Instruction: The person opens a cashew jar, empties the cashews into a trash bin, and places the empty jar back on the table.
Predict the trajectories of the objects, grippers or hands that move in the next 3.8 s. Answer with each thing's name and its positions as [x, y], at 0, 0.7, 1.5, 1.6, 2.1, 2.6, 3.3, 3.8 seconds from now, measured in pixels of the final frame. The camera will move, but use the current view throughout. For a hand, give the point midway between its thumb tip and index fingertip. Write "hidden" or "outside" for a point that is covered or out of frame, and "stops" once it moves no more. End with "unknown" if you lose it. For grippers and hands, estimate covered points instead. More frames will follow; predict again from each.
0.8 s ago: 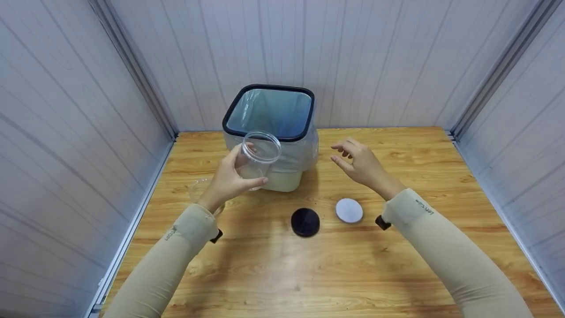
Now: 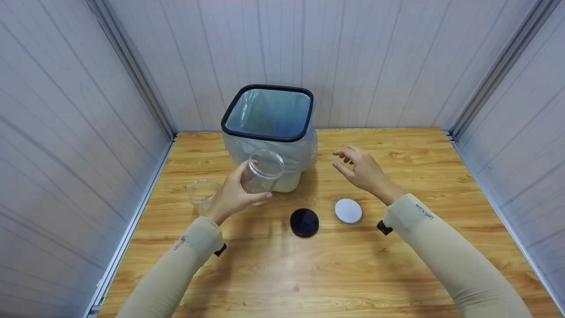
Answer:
clear plastic jar: [261, 174] [268, 187] [272, 196] [273, 196] [275, 200] [274, 203] [271, 209] [264, 212]
left hand: [263, 177] [269, 189] [272, 198] [273, 199] [273, 203] [272, 205] [270, 207] [265, 209]
right hand: [330, 158] [332, 165] [334, 171] [334, 171] [336, 174] [338, 179] [344, 179] [345, 178]

